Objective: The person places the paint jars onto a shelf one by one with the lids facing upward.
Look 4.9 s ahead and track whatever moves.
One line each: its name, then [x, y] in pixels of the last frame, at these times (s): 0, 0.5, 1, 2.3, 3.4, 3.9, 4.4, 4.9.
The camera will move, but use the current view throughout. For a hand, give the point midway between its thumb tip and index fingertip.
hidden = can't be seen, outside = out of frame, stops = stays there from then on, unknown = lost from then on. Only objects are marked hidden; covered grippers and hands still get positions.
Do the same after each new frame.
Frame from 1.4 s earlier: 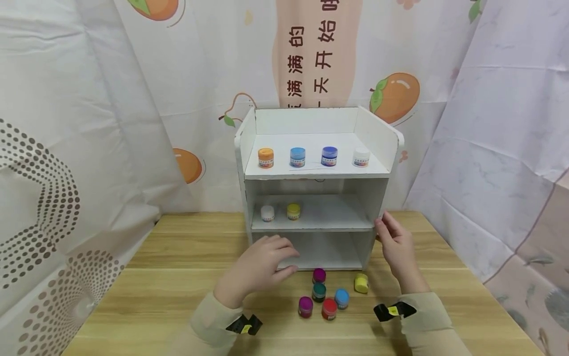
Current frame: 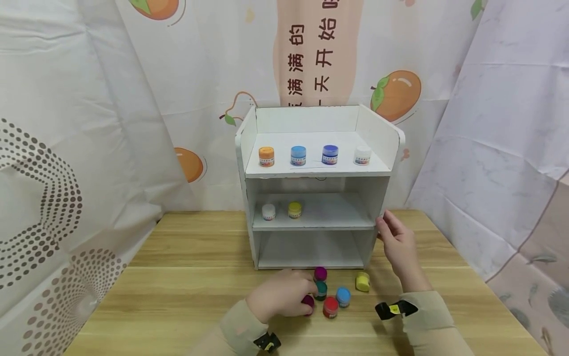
purple-lidded paint jar: [308, 303] [302, 298] [290, 288] [291, 290] [292, 290] [293, 289] [293, 285] [288, 268]
left hand: [319, 308] [313, 305] [299, 294] [296, 297] [296, 292] [299, 294] [299, 292] [298, 272]

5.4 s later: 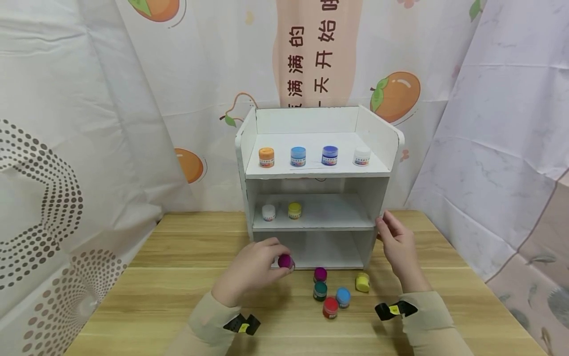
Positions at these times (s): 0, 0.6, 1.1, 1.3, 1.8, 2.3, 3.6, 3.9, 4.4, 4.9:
purple-lidded paint jar: [286, 262] [304, 245] [313, 220] [314, 214] [321, 204] [322, 203] [325, 211] stops
left hand: [296, 266] [315, 247] [321, 222] [324, 215] [331, 205] [332, 205] [333, 215] [334, 215] [333, 212] [332, 206]

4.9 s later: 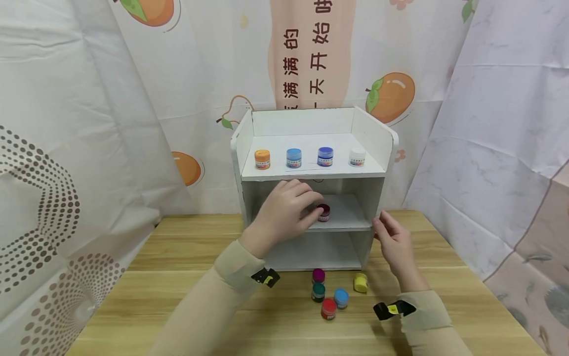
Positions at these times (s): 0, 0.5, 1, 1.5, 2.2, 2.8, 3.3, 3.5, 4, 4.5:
dark green paint jar: [318, 292] [318, 292] [318, 292] [318, 292] [318, 292] [318, 292] [316, 291] [316, 291] [314, 291] [302, 292]
left hand: [327, 207] [288, 205] [248, 201] [245, 204] [252, 215] stops
right hand: [383, 216] [391, 209] [404, 203] [381, 220] [337, 254] [324, 273] [320, 291] [320, 294] [319, 296] [306, 296]

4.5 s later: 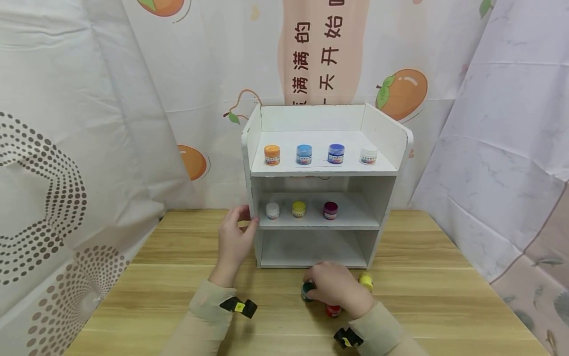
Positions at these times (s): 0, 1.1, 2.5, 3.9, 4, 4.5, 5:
dark green paint jar: [309, 291] [305, 293] [303, 294] [313, 266] [316, 262] [341, 242] [359, 227]
right hand: [312, 295] [309, 297] [307, 297] [318, 270] [322, 265] [349, 245] [367, 229]

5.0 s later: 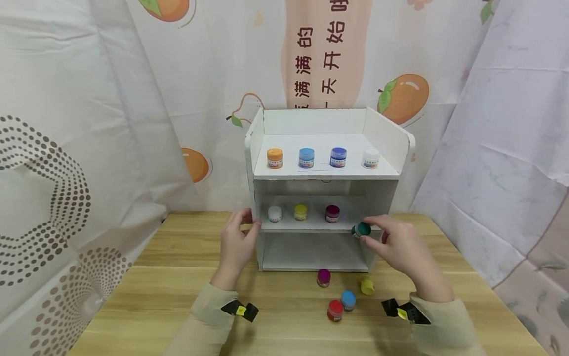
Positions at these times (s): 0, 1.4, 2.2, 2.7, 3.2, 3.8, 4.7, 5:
dark green paint jar: [361, 230] [360, 213] stops
right hand: [369, 232] [365, 211] [366, 208] [365, 206] [354, 224] [338, 263] [339, 299] [340, 304]

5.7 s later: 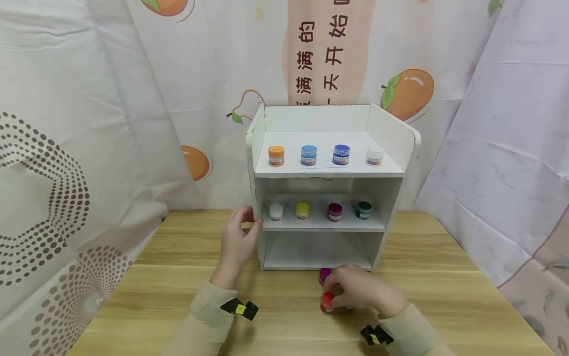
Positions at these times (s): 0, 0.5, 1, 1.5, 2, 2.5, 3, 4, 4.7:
red paint jar: [327, 302] [322, 299] [323, 299] [321, 299] [321, 298] [322, 298] [314, 287] [283, 253] [277, 250]
right hand: [334, 305] [326, 301] [327, 303] [326, 304] [325, 304] [326, 305] [318, 294] [287, 258] [279, 254]

